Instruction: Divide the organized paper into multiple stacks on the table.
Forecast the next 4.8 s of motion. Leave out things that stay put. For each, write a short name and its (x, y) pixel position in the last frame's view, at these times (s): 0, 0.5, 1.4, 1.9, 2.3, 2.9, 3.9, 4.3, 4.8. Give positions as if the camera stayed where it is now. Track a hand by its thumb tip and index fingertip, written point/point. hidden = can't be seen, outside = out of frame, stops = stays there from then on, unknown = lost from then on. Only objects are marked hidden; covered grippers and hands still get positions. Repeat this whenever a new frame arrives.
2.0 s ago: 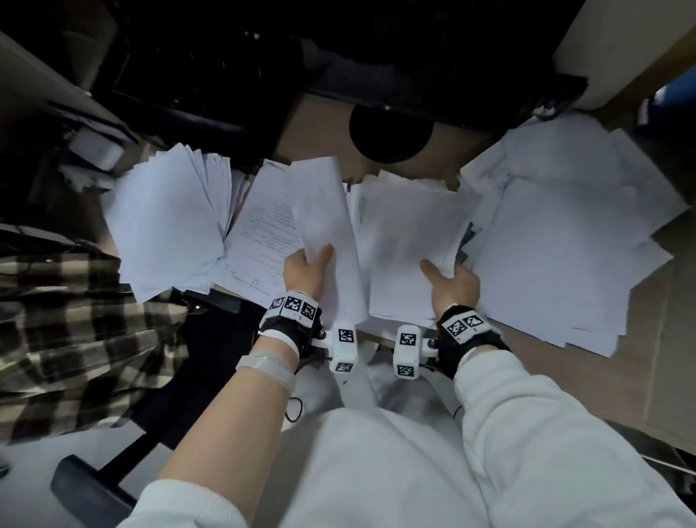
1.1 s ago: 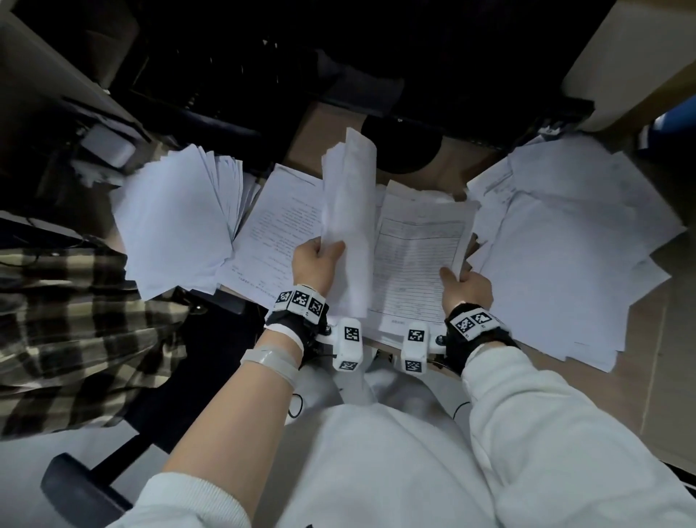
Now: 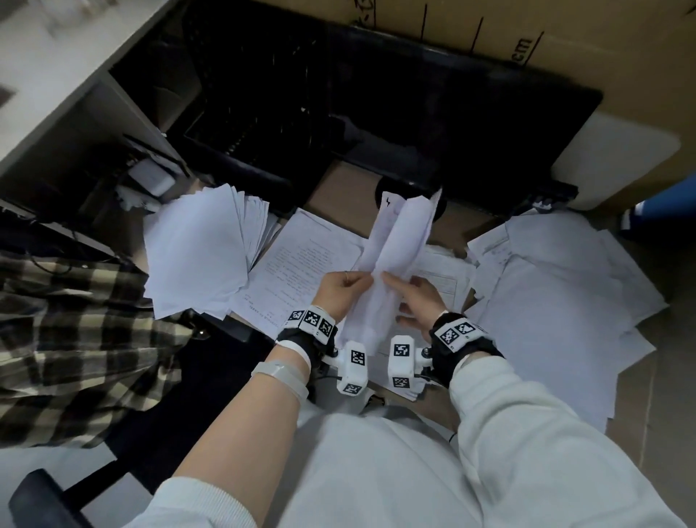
stack of printed text pages: (296, 267) (296, 267) (296, 267) (296, 267) (296, 267) (306, 252) (284, 184) (283, 211) (307, 249)
thin bunch of printed text sheets: (388, 267) (353, 282) (185, 271) (118, 284) (213, 253) (320, 264) hidden hidden hidden
blank white sheet: hidden (418, 294) (259, 240) (201, 237) (143, 218) hidden hidden hidden hidden
left hand: (370, 277)/(374, 281) (326, 302)/(336, 280) (158, 314)/(148, 286) (82, 320)/(47, 303) (172, 280)/(169, 263) (281, 278)/(263, 257) (262, 225)/(256, 218) (263, 242)/(252, 227) (261, 258)/(259, 241)
right hand: (384, 274)/(394, 283) (432, 318)/(425, 313) (286, 272)/(279, 261) (218, 255)/(235, 245) (235, 255)/(241, 256) (321, 284)/(350, 291) (321, 224)/(322, 214) (309, 230)/(317, 228) (321, 262)/(329, 257)

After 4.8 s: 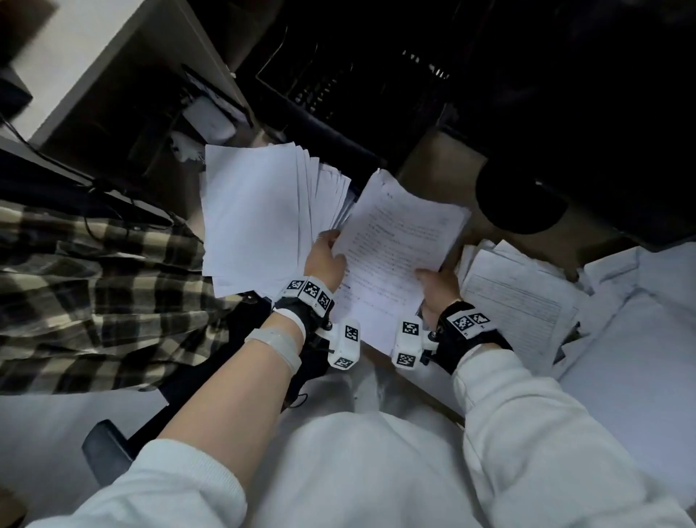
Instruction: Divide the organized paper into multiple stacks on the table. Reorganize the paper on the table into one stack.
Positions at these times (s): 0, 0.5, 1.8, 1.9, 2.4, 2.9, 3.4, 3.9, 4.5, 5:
stack of printed text pages: (394, 253) (382, 262) stops
stack of printed table forms: (511, 316) (511, 316) (504, 330) (514, 321) (566, 304) (567, 294) (492, 333) (502, 300) stops
left hand: (339, 259)/(336, 233) (404, 291)/(407, 275) (473, 333)/(458, 315) (476, 326)/(469, 306) (523, 292)/(496, 254) (529, 281)/(512, 265) (463, 308)/(447, 292) (351, 298)/(342, 281) (222, 256)/(206, 251) (223, 245)/(202, 245)
right hand: (411, 273)/(417, 263) (467, 307)/(472, 289) (522, 356)/(532, 354) (534, 357)/(544, 345) (588, 338)/(605, 329) (608, 322)/(607, 314) (514, 346)/(538, 346) (420, 295)/(432, 283) (296, 263)/(301, 266) (292, 232)/(305, 244)

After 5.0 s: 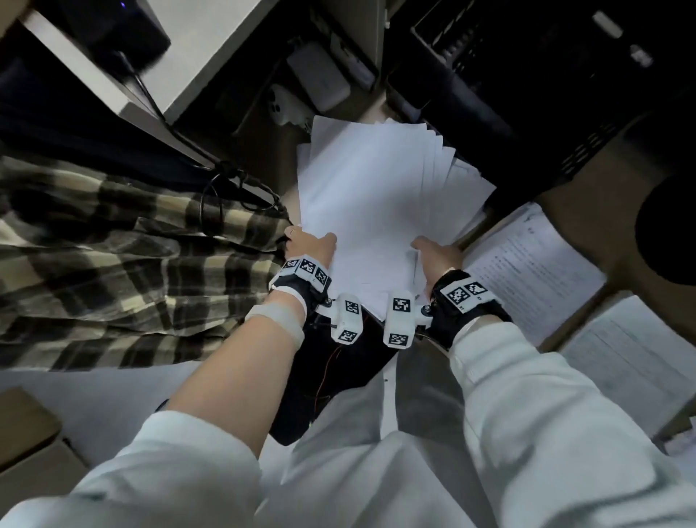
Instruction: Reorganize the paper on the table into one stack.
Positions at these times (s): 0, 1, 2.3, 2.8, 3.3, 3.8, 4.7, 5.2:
stack of blank white paper: (375, 209) (390, 210) (413, 123) (406, 140) (419, 142) (396, 225) (381, 224) (381, 224)
left hand: (327, 240)/(297, 232) (358, 225)/(341, 220) (356, 124)/(334, 109) (355, 55)/(312, 72) (398, 151)/(337, 120) (346, 230)/(348, 223) (439, 259)/(436, 244) (616, 443)/(620, 428)
right hand: (416, 241)/(428, 256) (417, 247)/(425, 244) (455, 156)/(472, 151) (442, 186)/(448, 168) (463, 145)/(459, 167) (438, 229)/(444, 242) (519, 284)/(511, 283) (692, 514)/(677, 499)

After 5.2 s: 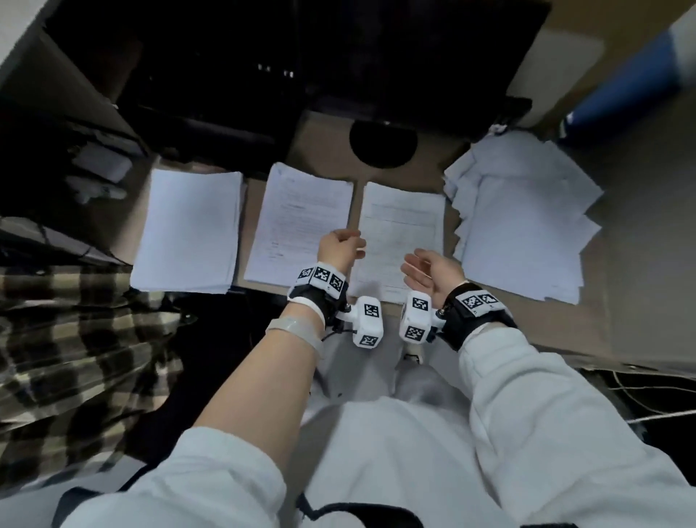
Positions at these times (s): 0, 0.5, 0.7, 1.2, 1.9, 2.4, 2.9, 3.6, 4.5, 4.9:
messy pile of white paper: (524, 216) (524, 216) (524, 216) (508, 215) (517, 204) (510, 213) (510, 206) (514, 213) (520, 196) (507, 207)
left hand: (356, 243)/(358, 236) (497, 234)/(481, 227) (501, 231)/(476, 225) (498, 236)/(469, 226) (496, 197)/(483, 199) (474, 225)/(466, 226) (501, 225)/(469, 217) (524, 231)/(508, 226) (510, 195)/(503, 206) (524, 175)/(476, 185)
right hand: (414, 252)/(410, 253) (554, 244)/(552, 253) (546, 243)/(554, 256) (526, 240)/(529, 251) (562, 226)/(577, 231) (559, 238)/(558, 239) (539, 236)/(538, 233) (556, 232)/(563, 246) (570, 171)/(565, 183) (539, 174)/(547, 183)

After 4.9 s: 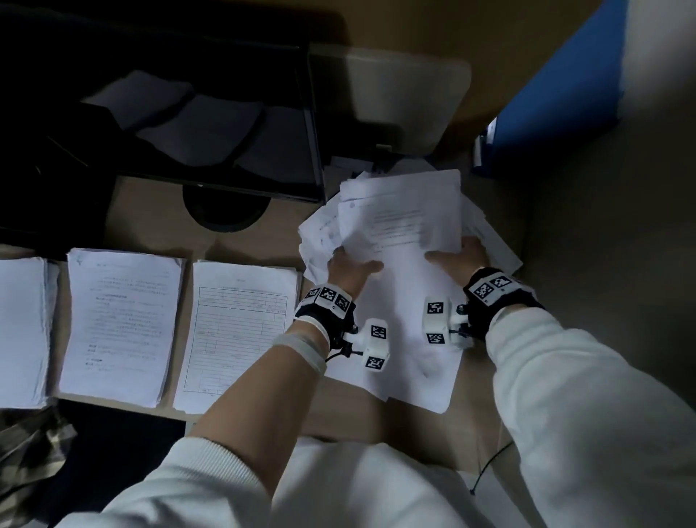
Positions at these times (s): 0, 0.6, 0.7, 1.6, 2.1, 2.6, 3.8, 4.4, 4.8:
messy pile of white paper: (400, 272) (421, 279) (417, 279) (390, 277) (386, 269) (409, 282) (399, 267) (401, 287) (421, 307)
left hand: (387, 262)/(351, 252) (398, 267)/(382, 253) (398, 279)/(382, 265) (373, 291)/(356, 290) (376, 268)/(354, 271) (390, 312)/(371, 292) (369, 276)/(332, 271) (376, 278)/(348, 272) (361, 297)/(362, 302)
right hand: (418, 251)/(448, 247) (475, 296)/(486, 290) (469, 300)/(473, 290) (425, 278)/(433, 266) (413, 274)/(448, 258) (452, 314)/(470, 309) (410, 253)/(446, 231) (417, 287)/(442, 276) (481, 334)/(488, 332)

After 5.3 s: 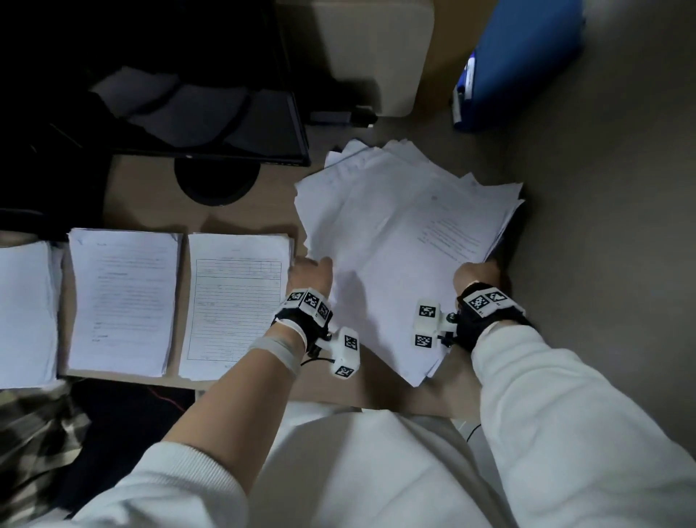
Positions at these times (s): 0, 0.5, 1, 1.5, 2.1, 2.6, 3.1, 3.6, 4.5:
messy pile of white paper: (400, 256) (398, 238) (403, 256) (368, 246) (376, 238) (402, 239) (397, 238) (405, 260) (377, 225)
left hand: (328, 264)/(322, 273) (375, 229)/(349, 213) (396, 257)/(375, 254) (356, 275)/(325, 271) (357, 245)/(315, 244) (369, 222)/(339, 196) (379, 234)/(349, 221) (398, 270)/(384, 266) (366, 229)/(370, 235)
right hand: (467, 266)/(481, 262) (432, 246)/(437, 280) (444, 281)/(466, 270) (406, 234)/(408, 213) (377, 238)/(396, 236) (440, 243)/(458, 263) (422, 243)/(451, 257) (448, 274)/(461, 271) (393, 190)/(409, 174)

